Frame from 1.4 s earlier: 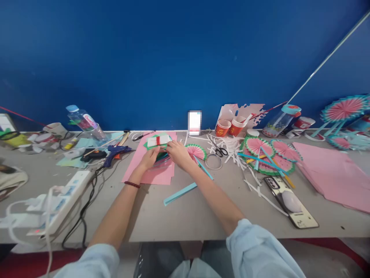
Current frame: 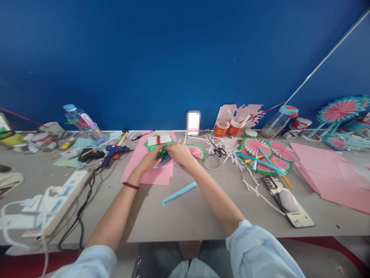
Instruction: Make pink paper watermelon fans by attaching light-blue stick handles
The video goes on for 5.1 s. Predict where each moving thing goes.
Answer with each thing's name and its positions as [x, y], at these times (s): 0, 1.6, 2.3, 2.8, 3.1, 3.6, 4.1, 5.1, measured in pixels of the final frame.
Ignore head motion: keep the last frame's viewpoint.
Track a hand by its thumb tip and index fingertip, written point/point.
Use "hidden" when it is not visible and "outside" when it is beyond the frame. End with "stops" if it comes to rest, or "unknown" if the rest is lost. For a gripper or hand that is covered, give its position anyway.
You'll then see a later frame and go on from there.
light-blue paper strip: [179, 193] [179, 193] [182, 190] [188, 178] [192, 171] [192, 171] [189, 168] [189, 165]
blue paper sheet: [164, 157] [270, 154] outside stops
left hand: [162, 157]/[168, 148] [162, 155]/[167, 151] [182, 195]/[178, 190] [186, 179]/[187, 177] [188, 174]/[189, 174] [191, 174]/[191, 177] [187, 169]/[187, 169] [186, 168]/[185, 164]
right hand: [172, 152]/[169, 154] [284, 158]/[298, 155] [195, 186]/[191, 181] [198, 175]/[195, 175] [197, 174]/[197, 171] [197, 172]/[196, 173] [203, 164]/[203, 169] [204, 164]/[203, 165]

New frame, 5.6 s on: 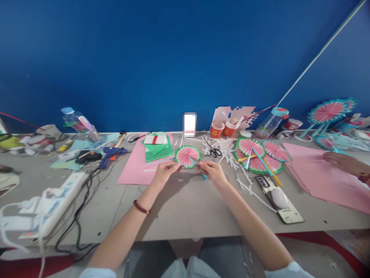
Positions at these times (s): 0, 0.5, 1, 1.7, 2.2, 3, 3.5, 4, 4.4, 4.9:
light-blue paper strip: [186, 164] [187, 172] stops
left hand: [180, 165]/[180, 165] [185, 177]/[187, 172] [186, 174]/[184, 175] [184, 173]/[186, 172] [186, 173]/[189, 173] [185, 172]/[189, 172] [185, 173]/[189, 172] [186, 174]/[191, 172] [185, 174]/[191, 172] [188, 174]/[191, 171]
right hand: [200, 163]/[198, 164] [195, 170]/[193, 171] [194, 171]/[192, 171] [194, 170]/[194, 166] [191, 173]/[190, 170] [193, 171]/[193, 169] stops

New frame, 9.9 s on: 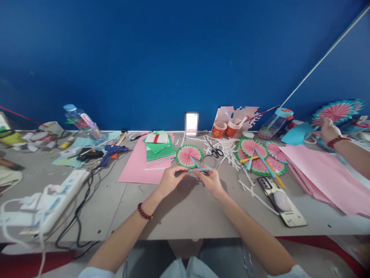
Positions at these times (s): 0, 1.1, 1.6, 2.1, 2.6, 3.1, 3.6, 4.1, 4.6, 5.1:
light-blue paper strip: [196, 171] [199, 170] [200, 168] [201, 169] [203, 168] [204, 166] [195, 179] [182, 185] [174, 183] [174, 179]
white tape roll: [210, 162] [210, 162] [210, 162] [210, 162] [210, 162] [210, 162] [210, 162] [210, 162] [211, 163] [195, 160]
left hand: [188, 173]/[189, 170] [189, 173]/[190, 171] [188, 171]/[188, 171] [189, 172]/[191, 172] [189, 172]/[190, 174] [192, 176]/[195, 172] [191, 175]/[192, 175] [185, 172]/[184, 174] [183, 169]/[181, 168] [186, 170]/[185, 167]
right hand: [194, 171]/[194, 173] [194, 170]/[194, 173] [195, 168]/[196, 173] [193, 172]/[193, 174] [195, 169]/[195, 174] [196, 169]/[196, 174] [192, 175]/[190, 169] [194, 175]/[193, 162] [212, 168]/[209, 168] [199, 170]/[198, 168]

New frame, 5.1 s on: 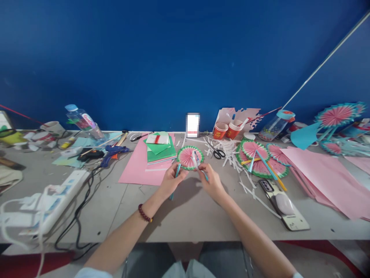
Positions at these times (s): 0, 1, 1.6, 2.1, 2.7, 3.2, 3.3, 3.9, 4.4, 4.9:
light-blue paper strip: [175, 181] [179, 177] [179, 177] [179, 176] [178, 175] [180, 176] [182, 178] [184, 179] [177, 186] [177, 185]
white tape roll: [196, 161] [195, 173] [192, 170] [194, 166] [194, 167] [194, 167] [194, 166] [217, 155] [219, 165] [219, 165]
left hand: [187, 172]/[186, 168] [188, 175]/[188, 177] [189, 177]/[188, 180] [189, 178]/[188, 181] [189, 176]/[187, 180] [191, 178]/[188, 182] [192, 180]/[189, 184] [195, 183]/[192, 187] [188, 172]/[186, 175] [185, 168]/[189, 171]
right hand: [201, 171]/[199, 170] [194, 175]/[193, 171] [197, 175]/[194, 180] [198, 174]/[193, 174] [198, 172]/[193, 169] [199, 171]/[196, 170] [200, 171]/[197, 169] [219, 159]/[217, 157] [202, 172]/[197, 166] [195, 174]/[194, 175]

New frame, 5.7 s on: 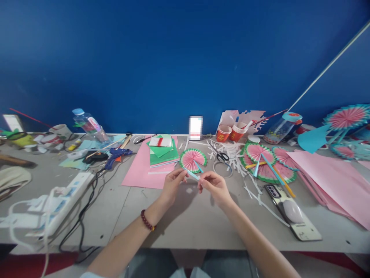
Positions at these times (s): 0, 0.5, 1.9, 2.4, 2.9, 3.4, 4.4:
left hand: [186, 172]/[187, 175] [193, 178]/[193, 177] [194, 181]/[196, 180] [193, 180]/[196, 180] [191, 176]/[193, 179] stops
right hand: [201, 180]/[201, 182] [196, 179]/[195, 181] [198, 180]/[197, 183] [197, 181]/[196, 183] [196, 179]/[198, 173] [198, 178]/[199, 177] [198, 178]/[195, 180]

